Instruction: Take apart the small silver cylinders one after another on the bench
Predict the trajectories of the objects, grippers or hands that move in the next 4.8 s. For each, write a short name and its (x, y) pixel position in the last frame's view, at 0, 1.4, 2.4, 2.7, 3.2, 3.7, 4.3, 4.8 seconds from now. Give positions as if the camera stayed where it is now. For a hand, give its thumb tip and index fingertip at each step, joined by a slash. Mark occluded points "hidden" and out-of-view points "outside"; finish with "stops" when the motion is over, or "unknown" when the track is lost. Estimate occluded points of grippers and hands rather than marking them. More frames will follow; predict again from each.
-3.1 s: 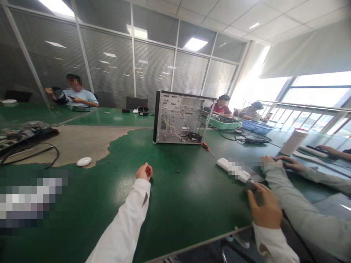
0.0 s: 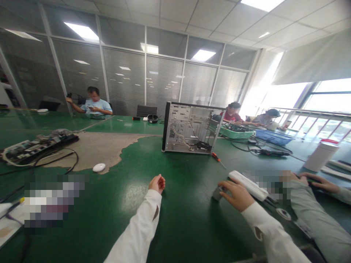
small silver cylinder: (218, 193) (177, 179) (180, 176) (179, 175) (182, 175) (185, 174) (186, 173) (187, 171)
right hand: (223, 191)/(218, 186) (181, 182)/(179, 172) (182, 176)/(185, 171) (182, 175)/(184, 171) (185, 172)/(183, 173) (188, 173)/(184, 175) (189, 173)/(186, 173) (191, 172)/(190, 173)

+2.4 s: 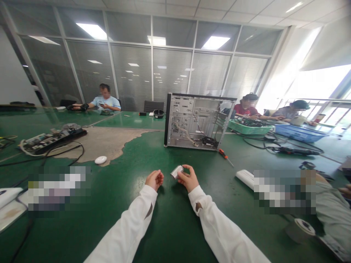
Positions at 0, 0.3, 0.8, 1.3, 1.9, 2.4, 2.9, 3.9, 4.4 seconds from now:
small silver cylinder: (177, 172) (177, 172) (179, 172) (182, 170) (184, 169) (186, 167) (182, 169) (171, 179) (171, 179)
right hand: (179, 173)/(183, 167) (179, 172)/(182, 167) (183, 169)/(181, 170) (186, 170)/(181, 171) (187, 170)/(183, 170) (190, 169)/(189, 170) (184, 168)/(190, 167) (179, 173)/(183, 163) (182, 173)/(183, 170)

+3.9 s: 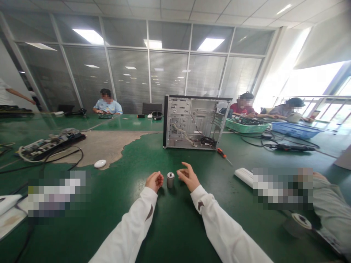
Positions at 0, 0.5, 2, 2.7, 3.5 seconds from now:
right hand: (179, 173)/(182, 164) (181, 174)/(182, 171) (183, 177)/(182, 177) (198, 165)/(200, 166) (193, 168)/(194, 167)

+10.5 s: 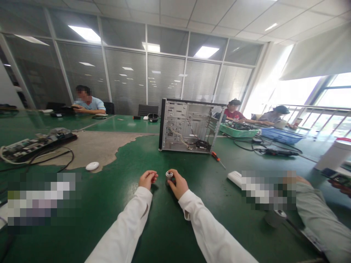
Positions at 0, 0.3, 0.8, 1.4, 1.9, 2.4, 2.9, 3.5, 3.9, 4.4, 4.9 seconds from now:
small silver cylinder: (169, 178) (169, 178) (168, 177) (171, 177) (175, 175) (178, 172) (179, 171) (172, 173) (168, 176) stops
right hand: (170, 183)/(168, 173) (170, 180)/(173, 171) (170, 177)/(174, 172) (175, 171)/(175, 173) (178, 173)/(172, 176) (180, 173)/(174, 175) (182, 172)/(179, 173) (176, 174)/(178, 166) (169, 182)/(173, 170) (171, 182)/(172, 168) (169, 184)/(169, 172)

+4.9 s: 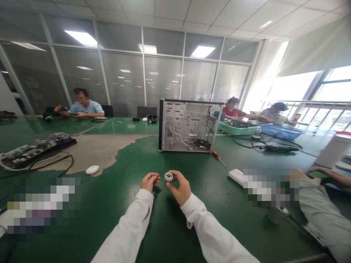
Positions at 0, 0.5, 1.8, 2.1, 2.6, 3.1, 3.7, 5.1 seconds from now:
small silver cylinder: (168, 178) (166, 183) (165, 182) (165, 181) (165, 183) (160, 180) (161, 179) (170, 183)
left hand: (157, 176)/(158, 176) (157, 176)/(158, 175) (159, 179)/(161, 177) (168, 188)/(167, 176) (169, 188)/(169, 177) (164, 183)/(162, 174) (163, 186)/(160, 177) (168, 191)/(170, 181)
right hand: (170, 185)/(169, 173) (167, 189)/(166, 179) (166, 188)/(166, 177) (169, 183)/(167, 174) (171, 181)/(167, 179) (176, 185)/(174, 182) (185, 182)/(179, 176) (170, 191)/(168, 177)

